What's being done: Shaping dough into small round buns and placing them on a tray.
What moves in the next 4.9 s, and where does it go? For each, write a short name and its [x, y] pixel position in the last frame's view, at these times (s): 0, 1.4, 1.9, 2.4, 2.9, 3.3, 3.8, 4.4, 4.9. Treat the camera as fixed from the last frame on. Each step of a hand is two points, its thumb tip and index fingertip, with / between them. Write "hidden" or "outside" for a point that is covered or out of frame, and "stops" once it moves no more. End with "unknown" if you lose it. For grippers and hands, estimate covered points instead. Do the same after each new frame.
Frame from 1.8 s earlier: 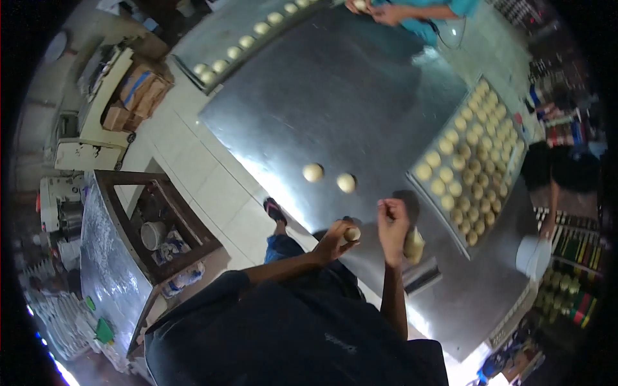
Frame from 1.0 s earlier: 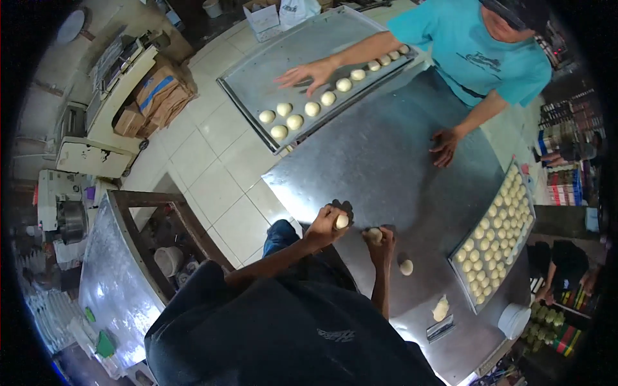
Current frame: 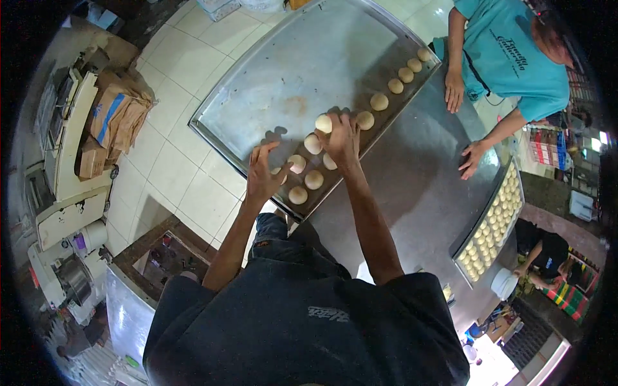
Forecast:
irregular lump of pale dough: [447, 291] [447, 291] [447, 291] [447, 291] [447, 291] [418, 275] [323, 343] outside hidden
metal dough scraper: [445, 306] [445, 306] [445, 306] [445, 306] [447, 287] [422, 275] [406, 266] [257, 367] [219, 367]
left hand: [291, 165]/[279, 143] [240, 183]/[233, 179] [271, 184]/[267, 179] [385, 271]/[385, 262] [435, 286]/[436, 276] [419, 274]/[413, 264] [323, 339]/[317, 333] outside [295, 358]/[294, 356]
right hand: [320, 130]/[335, 114] [339, 108]/[349, 91] [369, 153]/[381, 144] [431, 302]/[430, 310] [439, 292]/[443, 295] [420, 280]/[423, 275] [403, 274]/[408, 263] [260, 365]/[257, 356] [220, 366]/[216, 360]

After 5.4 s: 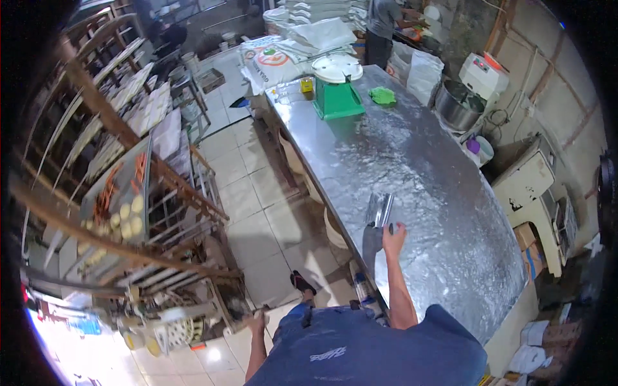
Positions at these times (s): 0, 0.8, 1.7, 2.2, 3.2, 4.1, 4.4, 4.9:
irregular lump of pale dough: hidden [384, 94] [379, 79] stops
metal dough scraper: [380, 210] hidden [348, 160] [328, 122] stops
clear plastic bottle with yellow label and cap: [306, 87] [306, 87] [306, 87] [298, 96] [266, 87] [218, 139] [201, 138] [186, 155]
left hand: [264, 311]/[253, 312] [267, 151]/[266, 153] [287, 90]/[290, 86] [276, 99]/[278, 87] [257, 78]/[253, 76] [221, 135]/[218, 135] [208, 140]/[207, 137] [194, 160]/[193, 159]
right hand: [387, 225]/[397, 225] [371, 85]/[379, 82] [346, 159]/[356, 163] [321, 101]/[341, 107] [255, 83]/[264, 72] [254, 132]/[260, 133] [244, 137]/[247, 139] [252, 136]/[255, 137]

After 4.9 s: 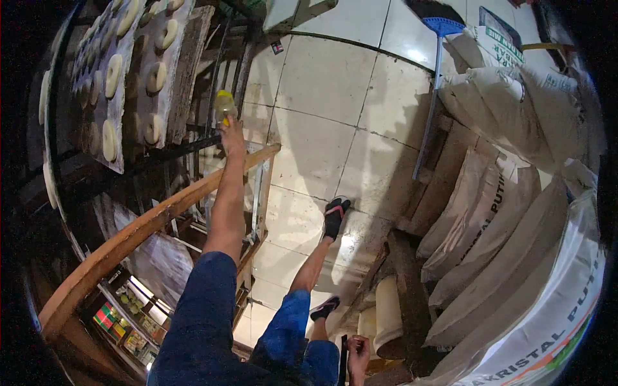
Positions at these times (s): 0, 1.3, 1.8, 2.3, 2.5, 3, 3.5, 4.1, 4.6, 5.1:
left hand: [241, 132]/[240, 124] [474, 328]/[475, 292] [426, 383]/[436, 375] outside outside [344, 371]/[345, 369] [298, 365]/[303, 359] [340, 373]/[350, 369] [364, 326]/[371, 312] [290, 327]/[288, 313]
right hand: [352, 339]/[354, 339] [320, 381]/[321, 381] outside outside outside outside outside [305, 368]/[305, 365] [323, 377]/[325, 375] outside

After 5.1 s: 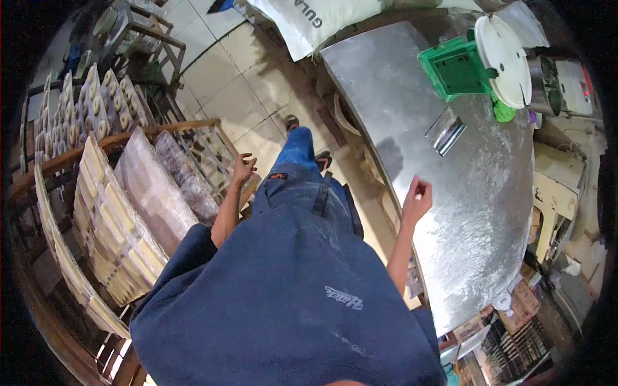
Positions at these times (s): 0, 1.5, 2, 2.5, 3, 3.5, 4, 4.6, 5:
left hand: [256, 156]/[250, 152] [245, 122]/[244, 121] [231, 148]/[231, 144] [226, 144]/[225, 144] [235, 161]/[236, 163] [253, 191]/[253, 190] [238, 172]/[238, 171] [187, 84]/[188, 81] [209, 71]/[211, 68]
right hand: [414, 177]/[416, 181] [392, 120]/[394, 133] [392, 120]/[394, 132] [390, 121]/[394, 131] [394, 125]/[399, 132] [395, 121]/[400, 128] [398, 119]/[401, 128] [400, 123]/[399, 130] [401, 126]/[399, 134]

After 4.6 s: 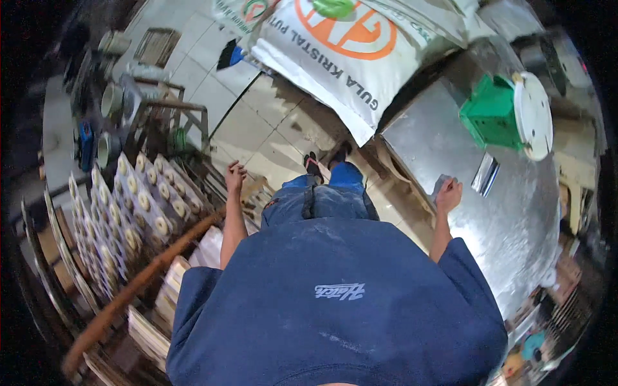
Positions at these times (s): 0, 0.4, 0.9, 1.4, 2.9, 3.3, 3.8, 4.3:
left hand: [239, 165]/[239, 161] [260, 150]/[260, 145] [298, 114]/[293, 112] [420, 196]/[419, 194] [462, 303]/[462, 302] [466, 315]/[466, 312] [489, 319]/[489, 317] [498, 301]/[495, 299]
right hand: [450, 178]/[449, 183] [451, 179]/[449, 185] [446, 171]/[444, 174] [422, 278]/[420, 279] [410, 337]/[406, 335] [434, 354]/[432, 353] [443, 336]/[440, 335] [495, 324]/[492, 323]

